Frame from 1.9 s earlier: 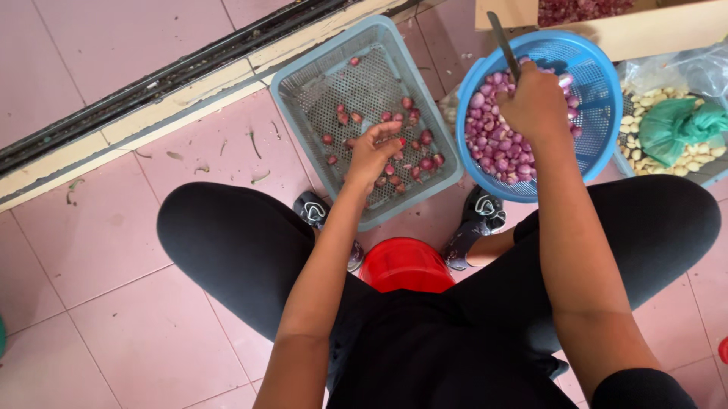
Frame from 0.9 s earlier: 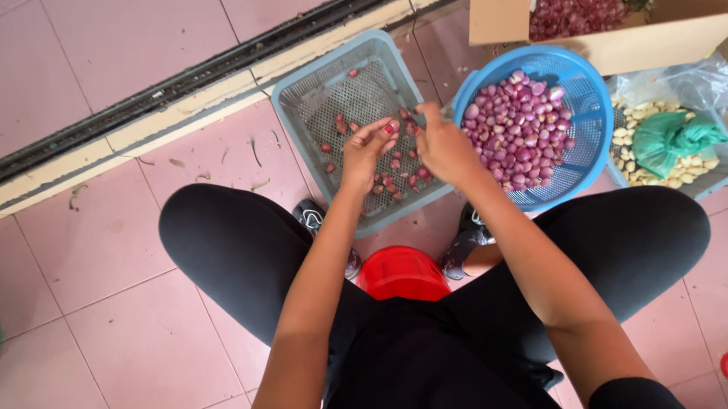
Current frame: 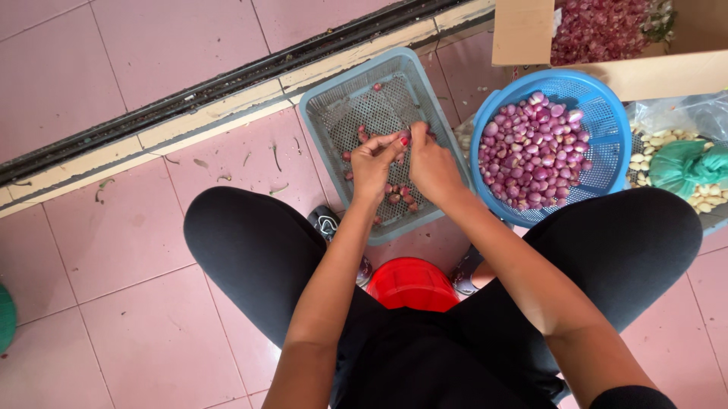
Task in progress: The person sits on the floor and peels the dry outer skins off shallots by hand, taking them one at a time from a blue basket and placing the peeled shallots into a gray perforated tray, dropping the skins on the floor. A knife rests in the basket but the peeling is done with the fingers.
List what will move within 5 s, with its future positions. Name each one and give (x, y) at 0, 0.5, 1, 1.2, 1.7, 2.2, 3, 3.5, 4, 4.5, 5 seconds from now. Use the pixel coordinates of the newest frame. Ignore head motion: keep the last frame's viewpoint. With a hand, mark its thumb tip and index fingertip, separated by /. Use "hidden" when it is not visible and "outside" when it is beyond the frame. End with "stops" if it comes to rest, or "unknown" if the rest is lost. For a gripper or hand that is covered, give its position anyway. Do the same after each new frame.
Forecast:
right hand: (413, 154)/(418, 133) (415, 145)/(421, 126) (419, 141)/(426, 125) (420, 141)/(426, 128) (413, 146)/(415, 125) (414, 152)/(420, 130) (420, 140)/(426, 126) (408, 149)/(417, 122) stops

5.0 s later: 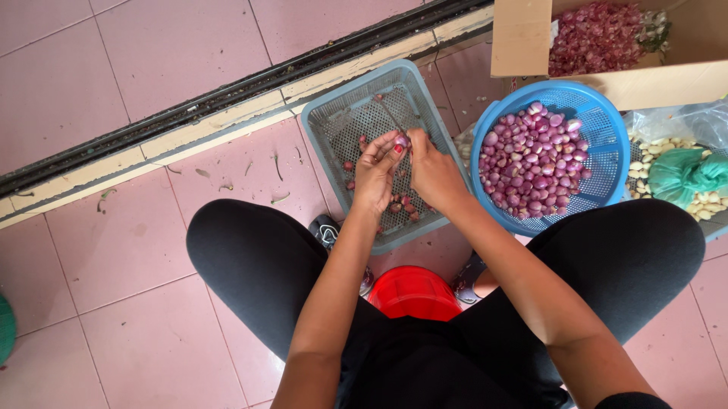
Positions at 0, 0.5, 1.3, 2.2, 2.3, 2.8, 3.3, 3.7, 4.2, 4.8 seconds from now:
small kitchen knife: (397, 123) (408, 124) (405, 135) hidden hidden hidden (404, 124) (405, 127) (409, 126) (417, 127)

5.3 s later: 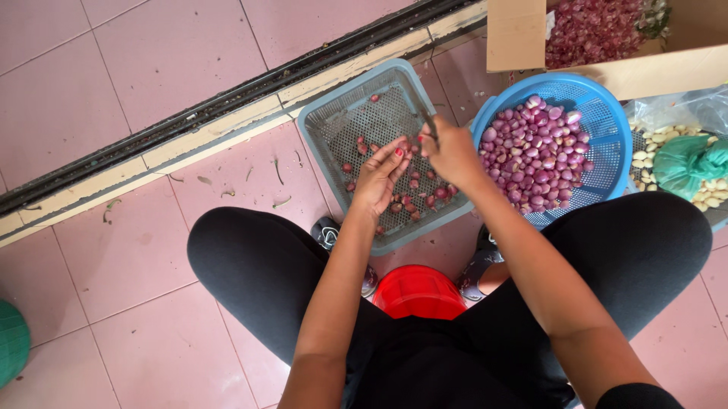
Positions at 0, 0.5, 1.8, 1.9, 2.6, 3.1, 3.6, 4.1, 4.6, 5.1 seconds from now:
small kitchen knife: (425, 116) (395, 138) (398, 145) (399, 144) (396, 139) (399, 143) (399, 139) (408, 133) (408, 138) (406, 140)
round purple shallot: (404, 148) (391, 145) (393, 148) (393, 147) stops
left hand: (400, 151)/(402, 138) (395, 148)/(388, 135) (398, 154)/(389, 140) (398, 154)/(390, 139) (389, 146)/(385, 132) (390, 145)/(389, 136) (390, 146)/(395, 136) (392, 147)/(397, 134) (389, 144)/(388, 131) (387, 144)/(392, 137)
right hand: (422, 139)/(424, 134) (407, 160)/(406, 136) (408, 162)/(405, 141) (408, 160)/(406, 139) (407, 161)/(405, 136) (408, 160)/(408, 138) (413, 161)/(408, 138) (422, 157)/(417, 131) (416, 158)/(414, 134) (414, 166)/(406, 135)

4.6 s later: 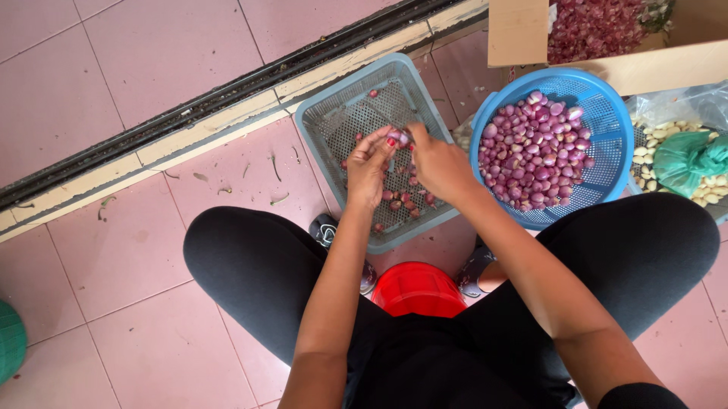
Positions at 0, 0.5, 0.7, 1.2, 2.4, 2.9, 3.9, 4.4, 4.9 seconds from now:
small kitchen knife: (408, 135) (406, 137) (405, 138) (402, 141) (404, 127) (430, 124) (417, 136) (410, 142) (405, 133)
left hand: (389, 141)/(388, 128) (386, 141)/(392, 134) (388, 142)/(392, 132) (390, 143)/(391, 134) (397, 150)/(398, 139) (397, 151)/(399, 135) (395, 191)/(394, 187) (398, 152)/(394, 140) (406, 155)/(402, 146)
right hand: (416, 156)/(415, 132) (415, 163)/(406, 132) (414, 167)/(408, 133) (410, 165)/(409, 132) (411, 152)/(419, 142) (431, 150)/(434, 139) (474, 144)/(485, 136) (418, 161)/(416, 133) (417, 168)/(418, 136)

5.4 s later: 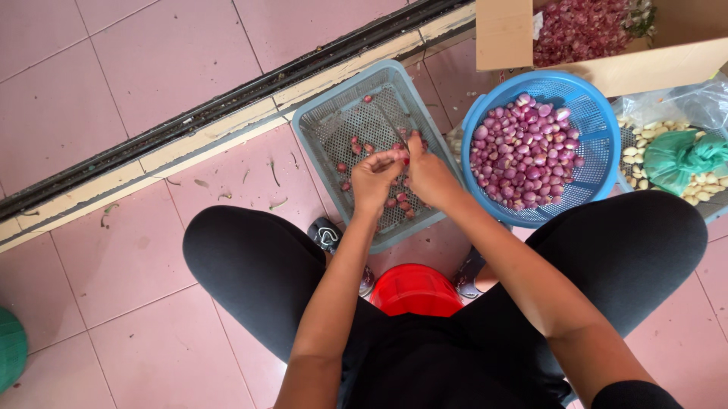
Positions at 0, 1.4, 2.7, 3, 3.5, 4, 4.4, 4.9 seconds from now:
small kitchen knife: (397, 133) (414, 123) (418, 134) (448, 131) (446, 131) (466, 136) (418, 140) (393, 130)
slim pink shallot: (400, 152) (397, 150) (404, 151) (401, 150) (430, 157) hidden hidden hidden
left hand: (400, 160)/(398, 152) (391, 152)/(390, 139) (400, 159)/(399, 147) (399, 159)/(396, 144) (418, 169)/(422, 150) (395, 193)/(396, 188) (390, 146)/(391, 134) (394, 149)/(391, 136)
right hand: (410, 172)/(415, 136) (408, 150)/(409, 142) (416, 152)/(420, 134) (434, 153)/(450, 141) (440, 160)/(443, 150) (462, 141)/(470, 133) (425, 150)/(417, 134) (409, 159)/(408, 132)

